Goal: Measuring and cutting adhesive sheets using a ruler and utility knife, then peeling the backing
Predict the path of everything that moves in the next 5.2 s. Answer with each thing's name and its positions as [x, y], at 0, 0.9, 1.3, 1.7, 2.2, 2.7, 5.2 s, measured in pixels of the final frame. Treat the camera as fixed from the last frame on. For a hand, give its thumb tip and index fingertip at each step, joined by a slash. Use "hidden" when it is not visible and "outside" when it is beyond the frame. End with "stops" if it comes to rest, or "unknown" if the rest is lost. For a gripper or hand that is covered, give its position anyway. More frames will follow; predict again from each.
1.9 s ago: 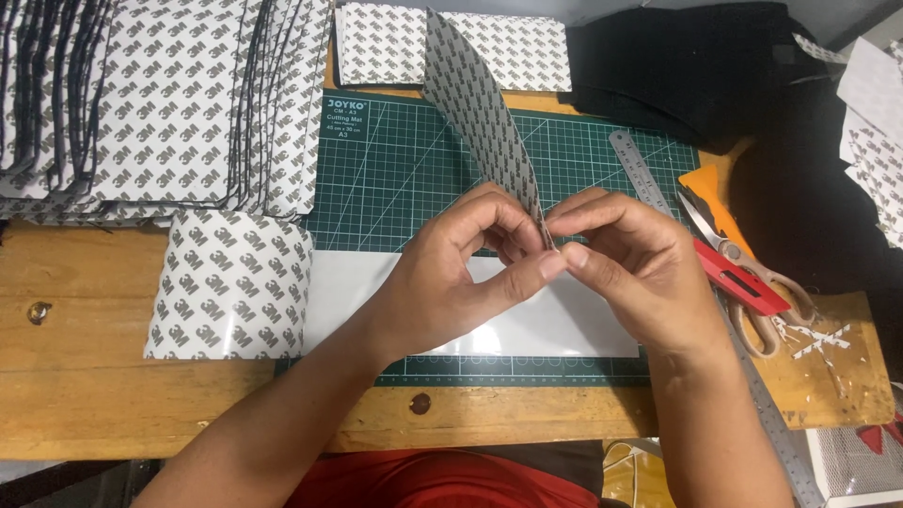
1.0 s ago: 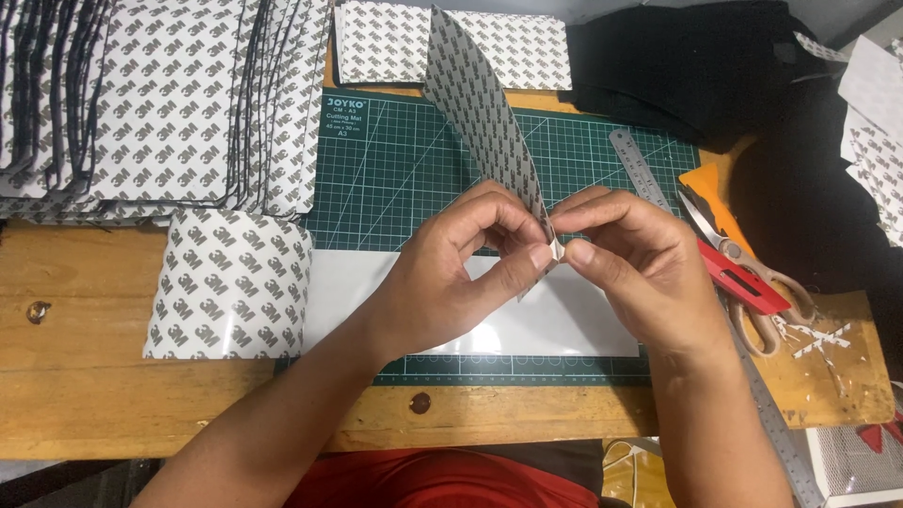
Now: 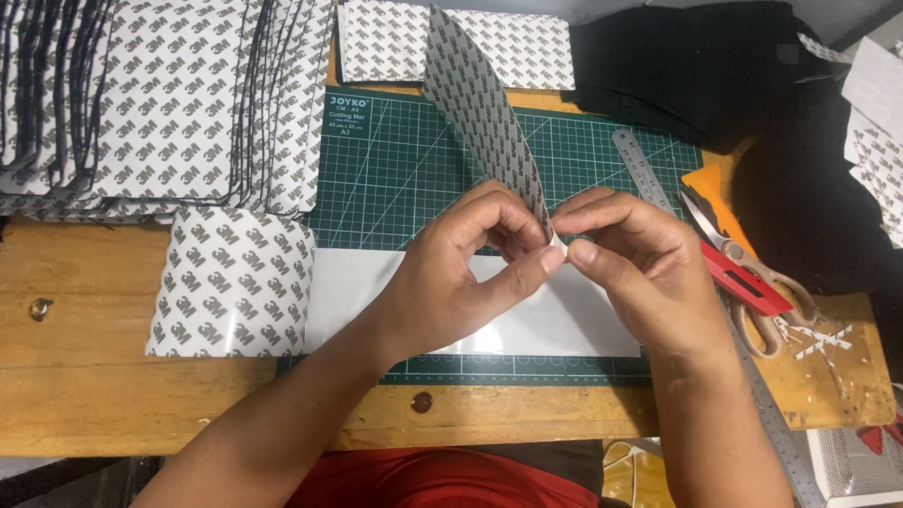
3M-printed backing sheet: [491, 127] [492, 126] [491, 127] [490, 127] [506, 136] [492, 128] [339, 39]
white sheet with 3M-printed reverse: hidden [567, 233] [569, 228] [563, 226] [581, 199] [591, 164] [593, 176]
left hand: [555, 260]/[539, 255] [542, 241]/[546, 247] [527, 228]/[533, 244] [561, 263]/[538, 242] [528, 224]/[525, 221] [458, 166]/[457, 173] outside
right hand: [573, 251]/[563, 231] [577, 248]/[569, 220] [586, 233]/[578, 236] [580, 236]/[572, 236] [614, 211]/[610, 215] [677, 163]/[676, 169] [735, 147]/[700, 143]

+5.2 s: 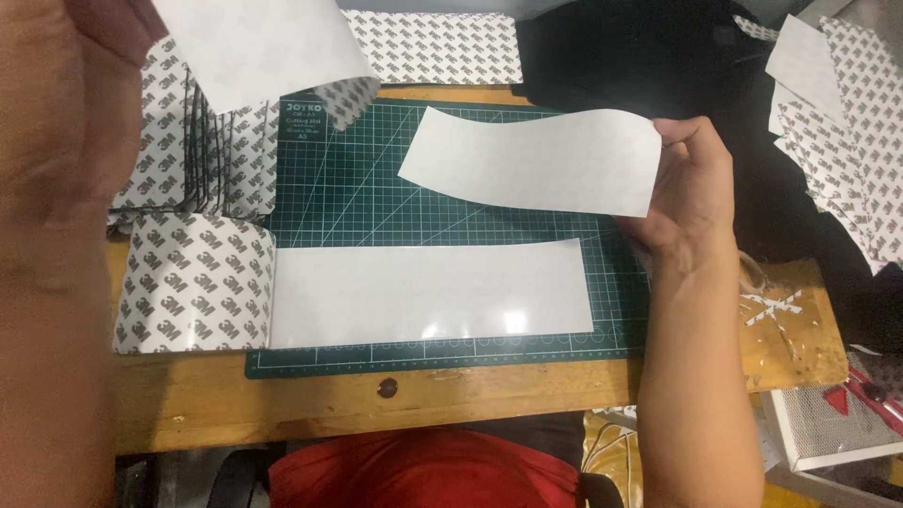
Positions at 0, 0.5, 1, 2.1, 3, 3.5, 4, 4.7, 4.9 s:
3M-printed backing sheet: [282, 49] [426, 41] [523, 35] [649, 46] [656, 59] stops
white sheet with 3M-printed reverse: [536, 164] [519, 166] [500, 173] [505, 172] [445, 162] [439, 165] [588, 79] [474, 53] [560, 86]
right hand: [659, 128]/[630, 127] [645, 122]/[632, 131] [622, 131]/[615, 137] [614, 128]/[606, 133] [606, 141]/[626, 165] [601, 147]/[618, 169] [564, 157]/[566, 147] [505, 161]/[488, 154] [527, 152]/[499, 124]

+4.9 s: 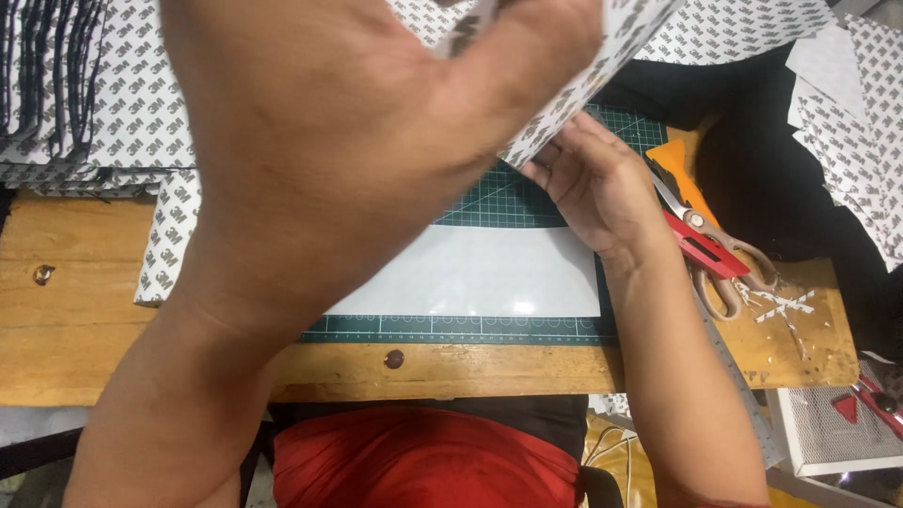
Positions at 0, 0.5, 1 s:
white sheet with 3M-printed reverse: [593, 68] [558, 47] [507, 78]
left hand: [345, 81]/[327, 83] [320, 121]/[303, 125] [315, 146]/[303, 152]

